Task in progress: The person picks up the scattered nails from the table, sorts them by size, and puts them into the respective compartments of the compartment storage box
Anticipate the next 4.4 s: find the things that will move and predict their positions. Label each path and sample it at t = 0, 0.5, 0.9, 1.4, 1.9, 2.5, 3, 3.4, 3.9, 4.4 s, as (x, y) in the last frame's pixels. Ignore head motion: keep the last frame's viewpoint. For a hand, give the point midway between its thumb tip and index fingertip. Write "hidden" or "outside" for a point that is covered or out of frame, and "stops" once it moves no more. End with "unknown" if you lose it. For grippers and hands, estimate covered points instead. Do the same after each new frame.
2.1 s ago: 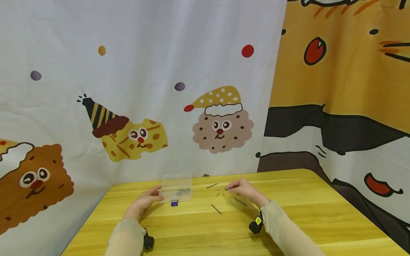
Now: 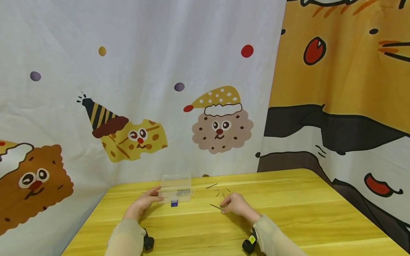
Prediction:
long metal nail: (216, 207) (215, 208) (215, 210) (216, 205) (213, 193) (205, 184) (196, 184) (191, 182) (185, 183) (182, 188)
right hand: (222, 211) (223, 212) (223, 212) (223, 205) (220, 192) (213, 184) (206, 183) (198, 183) (192, 183) (188, 187)

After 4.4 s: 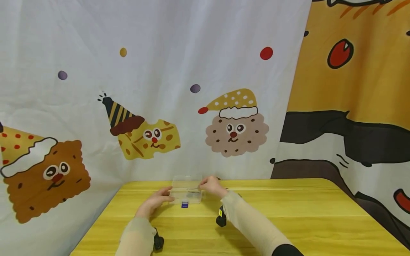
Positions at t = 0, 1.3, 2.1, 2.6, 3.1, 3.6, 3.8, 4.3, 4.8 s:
long metal nail: (252, 208) (252, 208) (252, 208) (252, 208) (251, 210) (244, 207) (244, 207) (243, 198) (237, 187)
right hand: (199, 189) (211, 183) (234, 183) (250, 201) (248, 207) (250, 206) (249, 206) (248, 198) (243, 185)

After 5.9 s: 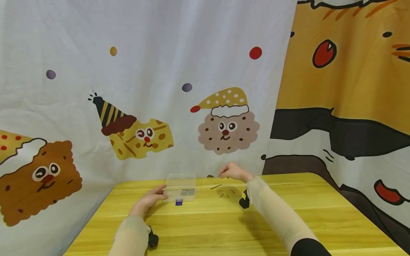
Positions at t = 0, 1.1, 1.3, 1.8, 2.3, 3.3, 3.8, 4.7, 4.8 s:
long metal nail: (213, 178) (198, 180) (195, 180) (188, 187) (187, 189) hidden hidden hidden hidden
right hand: (219, 177) (204, 180) (201, 181) (195, 187) (193, 190) (207, 178) (219, 177) (221, 183) (221, 183)

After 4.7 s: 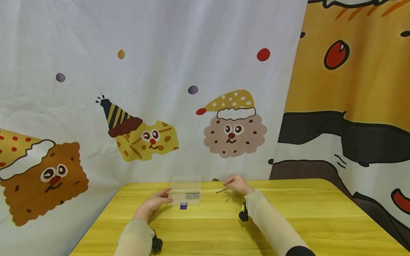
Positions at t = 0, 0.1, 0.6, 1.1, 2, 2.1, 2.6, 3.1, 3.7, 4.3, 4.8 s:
long metal nail: (222, 191) (222, 191) (221, 191) (221, 191) (221, 188) (220, 186) (218, 181) (214, 181) (204, 186) (194, 189) (191, 192)
right hand: (227, 186) (227, 187) (225, 190) (226, 192) (226, 189) (226, 187) (224, 180) (220, 181) (210, 186) (200, 189) (196, 192)

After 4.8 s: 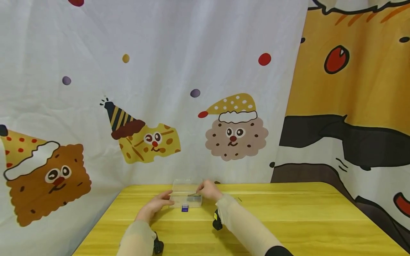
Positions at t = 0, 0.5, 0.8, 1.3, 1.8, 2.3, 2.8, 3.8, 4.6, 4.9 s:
short metal nail: hidden hidden hidden (240, 199) (240, 199) (240, 199) (240, 199) (236, 199) (234, 190) (231, 184)
right hand: (198, 194) (198, 194) (205, 188) (222, 186) (238, 193) (242, 199) (241, 201) (239, 201) (237, 190) (233, 186)

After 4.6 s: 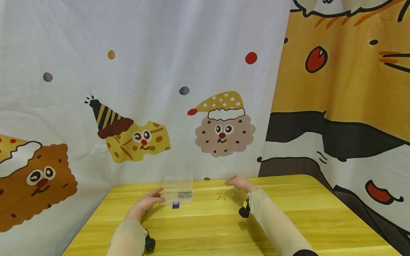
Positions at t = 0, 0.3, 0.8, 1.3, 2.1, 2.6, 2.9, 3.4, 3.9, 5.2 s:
short metal nail: (224, 186) (221, 180) (212, 178) (201, 181) (192, 187) (192, 187) (193, 188) (191, 192) (189, 194) hidden
right hand: (227, 185) (223, 181) (214, 179) (203, 182) (194, 187) (195, 186) (196, 188) (193, 192) (191, 194) (200, 188)

